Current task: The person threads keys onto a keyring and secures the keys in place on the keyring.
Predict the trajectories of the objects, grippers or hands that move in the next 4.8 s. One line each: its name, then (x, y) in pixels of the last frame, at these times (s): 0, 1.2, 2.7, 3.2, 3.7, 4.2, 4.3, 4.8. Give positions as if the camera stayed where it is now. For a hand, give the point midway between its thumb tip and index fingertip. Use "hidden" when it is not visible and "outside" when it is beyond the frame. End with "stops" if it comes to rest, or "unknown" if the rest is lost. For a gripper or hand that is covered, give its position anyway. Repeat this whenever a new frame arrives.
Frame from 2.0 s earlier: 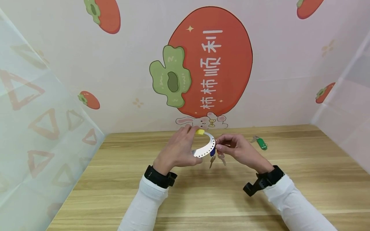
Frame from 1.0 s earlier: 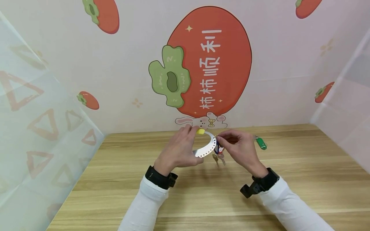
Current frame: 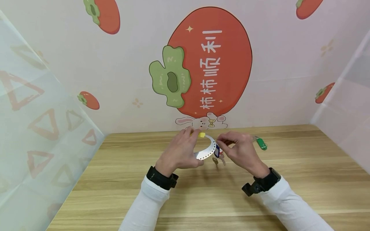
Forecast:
key with blue tag: (217, 153) (217, 151) (214, 149) (220, 148) (222, 149) stops

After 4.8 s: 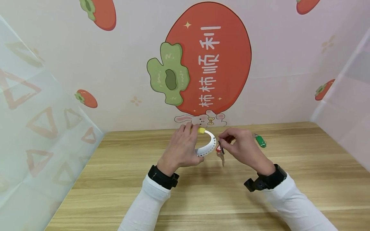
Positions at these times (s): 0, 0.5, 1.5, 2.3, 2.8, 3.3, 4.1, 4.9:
key with blue tag: (222, 150) (221, 151) (216, 149) (216, 146) (218, 147) (220, 148) (219, 148) (224, 152)

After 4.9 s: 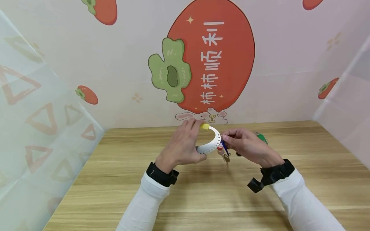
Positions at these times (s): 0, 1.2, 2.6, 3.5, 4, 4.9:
key with blue tag: (225, 150) (227, 151) (223, 137) (222, 132) (221, 129) (220, 124)
right hand: (220, 141) (220, 143) (217, 138) (220, 134) (218, 131) (219, 130)

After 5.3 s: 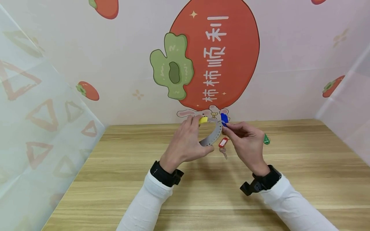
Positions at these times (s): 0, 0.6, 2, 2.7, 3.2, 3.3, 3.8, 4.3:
metal key holder ring with yellow handle and red-tagged key: (210, 133) (209, 133) (210, 133) (210, 133) (211, 137) (212, 138) (214, 139) (215, 141)
key with blue tag: (224, 119) (222, 126) (222, 127) (223, 127) (225, 137) (225, 138) (230, 147) (230, 149)
left hand: (205, 131) (204, 132) (206, 132) (205, 132) (205, 137) (205, 137) (207, 138) (209, 138)
right hand: (223, 128) (221, 129) (221, 132) (222, 131) (223, 132) (223, 133) (223, 138) (226, 140)

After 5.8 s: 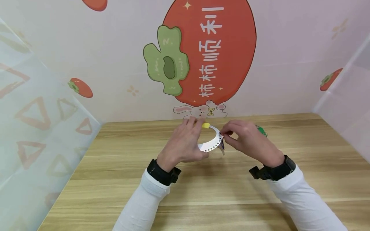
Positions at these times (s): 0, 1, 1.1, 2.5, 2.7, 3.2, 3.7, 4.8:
metal key holder ring with yellow handle and red-tagged key: (210, 139) (207, 134) (206, 135) (205, 134) (204, 133) (204, 136) (201, 133) (203, 133)
key with blue tag: (223, 143) (215, 141) (218, 141) (212, 141) (209, 144) (214, 143) (210, 140) (212, 140)
left hand: (204, 137) (201, 132) (199, 133) (197, 133) (196, 132) (197, 134) (193, 131) (195, 131)
right hand: (220, 137) (218, 129) (217, 130) (213, 131) stops

